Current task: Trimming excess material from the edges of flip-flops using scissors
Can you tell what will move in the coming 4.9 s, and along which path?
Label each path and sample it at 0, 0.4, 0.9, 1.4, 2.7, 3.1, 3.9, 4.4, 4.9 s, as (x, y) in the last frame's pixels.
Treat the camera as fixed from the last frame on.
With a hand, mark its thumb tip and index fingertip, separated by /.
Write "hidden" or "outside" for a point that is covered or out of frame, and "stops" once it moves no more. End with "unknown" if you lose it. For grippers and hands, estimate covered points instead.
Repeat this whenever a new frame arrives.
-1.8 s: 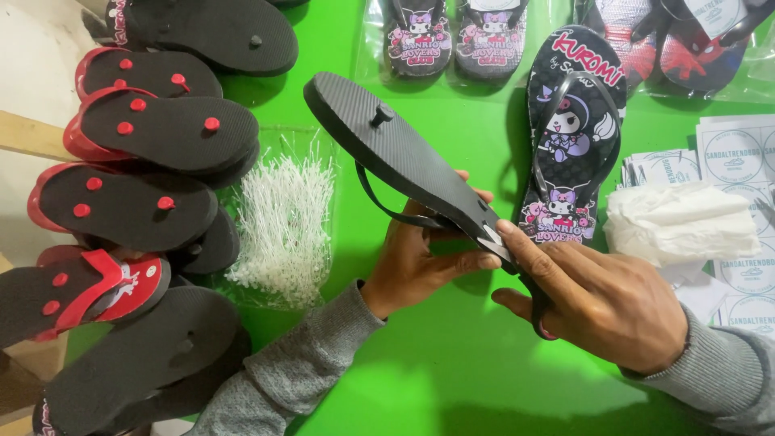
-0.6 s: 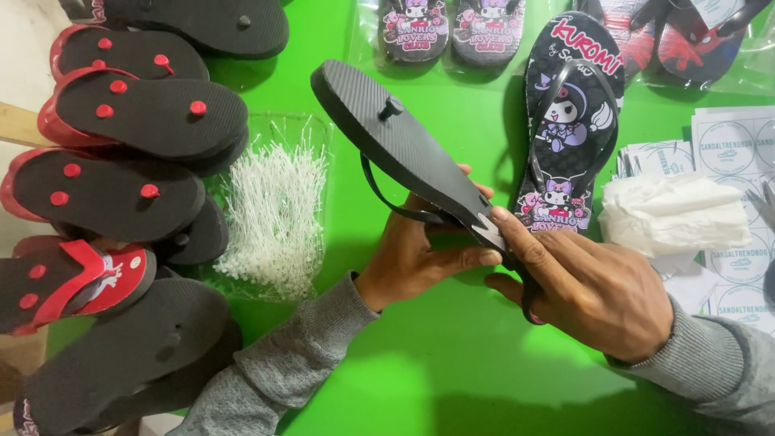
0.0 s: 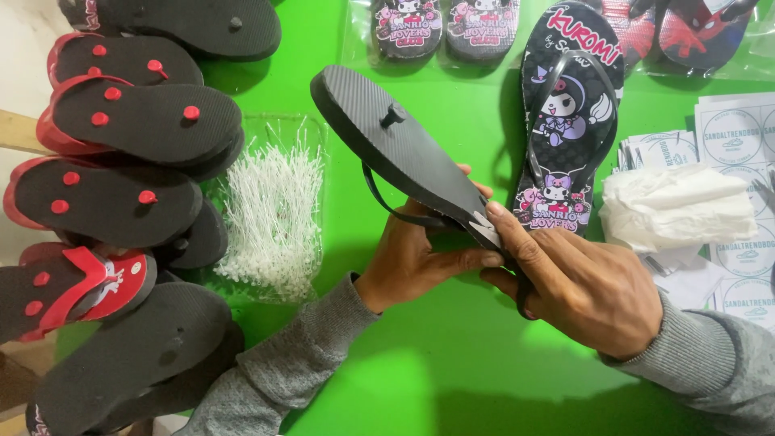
black Kuromi-print flip-flop: (418, 167) (418, 170) (415, 165) (424, 176) (385, 157) (377, 150) (375, 142) (374, 147) (370, 148)
black-handled scissors: (510, 254) (509, 255) (510, 255) (510, 259) (516, 273) (514, 262) (510, 258) stops
left hand: (491, 257)/(482, 198) (493, 259)/(485, 201) (494, 259)/(483, 194) (494, 267)/(494, 217) (407, 194)/(402, 129) (435, 208)/(389, 136) (405, 187)/(361, 144) (402, 189)/(360, 151) (399, 188)/(358, 154)
right hand: (491, 270)/(495, 209) (488, 268)/(494, 209) (494, 265)/(494, 209) (480, 278)/(492, 212) (488, 314)/(493, 225) (494, 290)/(495, 217) (485, 295)/(488, 216) (481, 286)/(486, 218) (481, 284)/(483, 218)

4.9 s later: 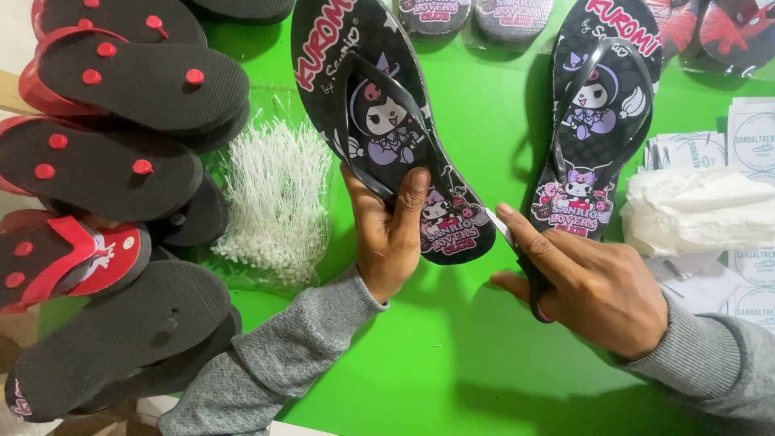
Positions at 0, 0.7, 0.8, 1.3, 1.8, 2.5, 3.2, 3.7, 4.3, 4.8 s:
black Kuromi-print flip-flop: (391, 131) (431, 134) (427, 128) (411, 148) (409, 144) (491, 131) (523, 176) (493, 175) (431, 203) (403, 189)
black-handled scissors: (522, 256) (532, 246) (531, 255) (521, 278) (520, 276) (579, 240) (611, 241) (661, 252) (566, 279) (539, 278)
left hand: (420, 176)/(376, 137) (426, 194)/(405, 143) (420, 190)/(396, 138) (441, 203)/(401, 151) (448, 208)/(398, 140) (476, 246)/(465, 151) (475, 239)/(475, 169) (420, 263)/(369, 132) (488, 262)/(455, 177) (457, 248)/(427, 150)
right hand: (494, 281)/(504, 213) (499, 273)/(520, 199) (494, 273)/(515, 210) (505, 264)/(494, 232) (504, 268)/(494, 230) (520, 267)/(568, 186) (602, 226)/(606, 193) (597, 240)/(649, 202) (521, 288)/(544, 245) (519, 295)/(518, 237)

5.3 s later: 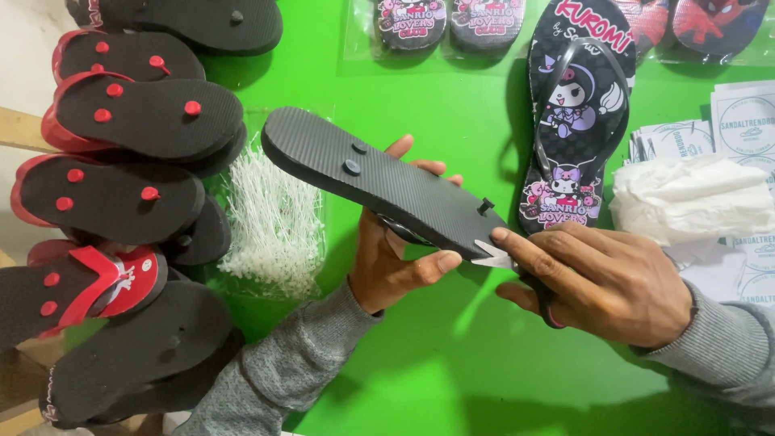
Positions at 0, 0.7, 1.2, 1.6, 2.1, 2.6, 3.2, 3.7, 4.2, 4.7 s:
black Kuromi-print flip-flop: (387, 190) (396, 203) (404, 204) (409, 208) (408, 207) (415, 214) (419, 211) (424, 218) (432, 225) (435, 226)
black-handled scissors: (523, 271) (526, 277) (524, 278) (523, 281) (523, 282) (524, 284) (528, 285) (529, 296) (527, 302) (527, 304)
left hand: (451, 253)/(406, 146) (469, 269)/(412, 151) (478, 272)/(421, 150) (481, 275)/(425, 151) (483, 276)/(420, 148) (487, 281)/(423, 146) (493, 284)/(433, 149) (498, 297)/(441, 158) (501, 305)/(452, 165) (503, 306)/(455, 168)
right hand: (503, 291)/(499, 232) (511, 279)/(504, 233) (512, 280)/(506, 233) (502, 294)/(504, 237) (504, 295)/(504, 239) (520, 280)/(509, 239) (518, 283)/(509, 238) (523, 301)/(509, 247) (508, 313)/(508, 252) (510, 318)/(507, 254)

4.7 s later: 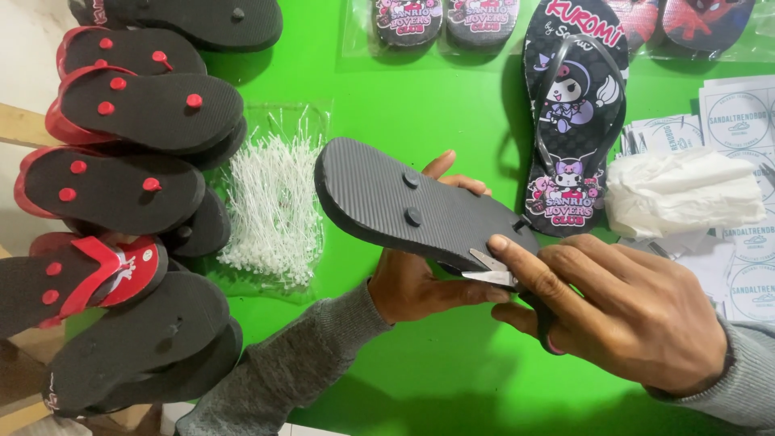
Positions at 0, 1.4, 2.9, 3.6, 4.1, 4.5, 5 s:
black Kuromi-print flip-flop: (430, 216) (435, 217) (438, 213) (394, 171) (402, 167) (404, 171) (403, 175)
black-handled scissors: (519, 291) (517, 288) (516, 285) (522, 268) (518, 271) (518, 271) (523, 267)
left hand: (496, 293)/(450, 159) (500, 297)/(463, 167) (505, 298)/(482, 187) (438, 241)/(391, 130) (439, 239)/(407, 136) (448, 249)/(418, 154) (462, 259)/(420, 155)
right hand: (504, 306)/(500, 241) (529, 287)/(499, 239) (520, 289)/(495, 234) (500, 289)/(499, 229) (503, 281)/(500, 229) (500, 284)/(501, 229) (506, 284)/(500, 223)

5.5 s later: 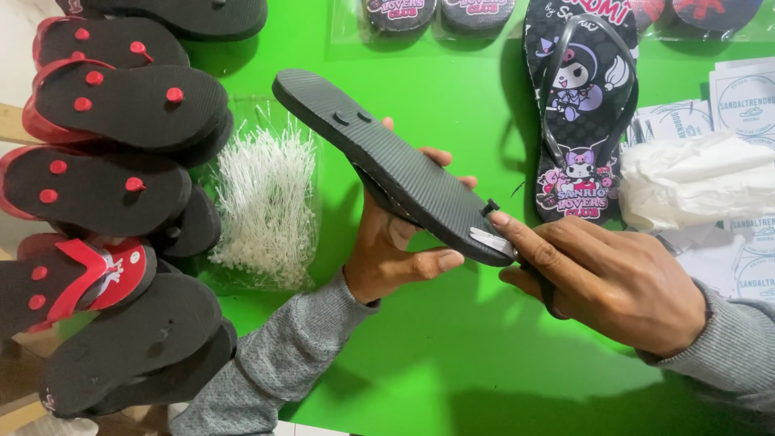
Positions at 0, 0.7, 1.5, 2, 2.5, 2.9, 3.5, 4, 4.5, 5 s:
black Kuromi-print flip-flop: (392, 167) (398, 164) (401, 166) (403, 170) (402, 172) (400, 173) (404, 174) (403, 179) (408, 184) (417, 190)
black-handled scissors: (522, 262) (522, 271) (518, 269) (516, 272) (516, 272) (516, 271) (514, 275) (514, 275) (515, 279) (521, 285)
left hand: (456, 255)/(390, 133) (463, 252)/(390, 131) (467, 256)/(394, 132) (472, 261)/(399, 133) (472, 263)/(397, 135) (472, 261)/(399, 137) (480, 269)/(402, 136) (483, 271)/(404, 141) (492, 280)/(413, 145) (498, 291)/(422, 149)
right hand: (512, 276)/(501, 219) (501, 293)/(503, 229) (498, 290)/(503, 227) (494, 299)/(499, 228) (497, 300)/(497, 229) (498, 282)/(498, 228) (492, 300)/(498, 231) (494, 301)/(499, 232) (496, 299)/(499, 233) (500, 309)/(501, 237)

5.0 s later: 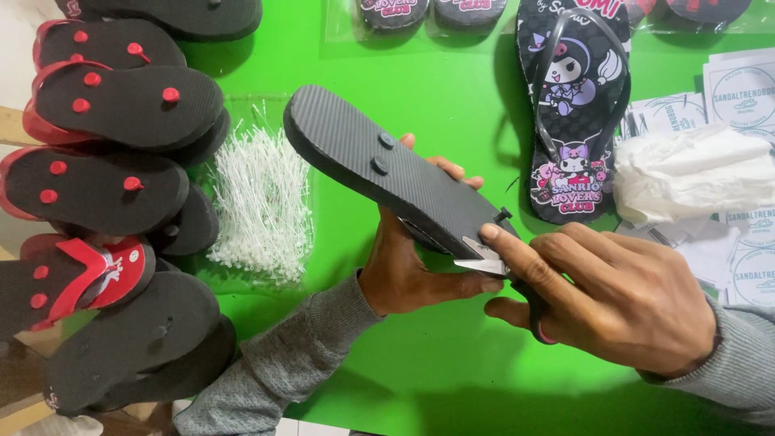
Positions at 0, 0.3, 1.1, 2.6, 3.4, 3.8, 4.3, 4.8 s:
black Kuromi-print flip-flop: (409, 185) (408, 188) (404, 187) (438, 219) (444, 219) (441, 192) (457, 240) (414, 178)
black-handled scissors: (513, 279) (512, 281) (514, 276) (519, 302) (525, 304) (535, 274) (626, 151) (607, 155)
left hand: (491, 285)/(415, 145) (483, 285)/(415, 150) (485, 279)/(415, 152) (505, 302)/(497, 213) (505, 314)/(503, 229) (476, 296)/(453, 154) (380, 208)/(497, 234) (424, 235)/(458, 225)
right hand: (494, 303)/(493, 231) (492, 300)/(492, 232) (514, 279)/(497, 227) (537, 300)/(504, 245) (524, 314)/(504, 250) (508, 319)/(514, 220) (579, 209)/(579, 106) (565, 191)/(548, 131)

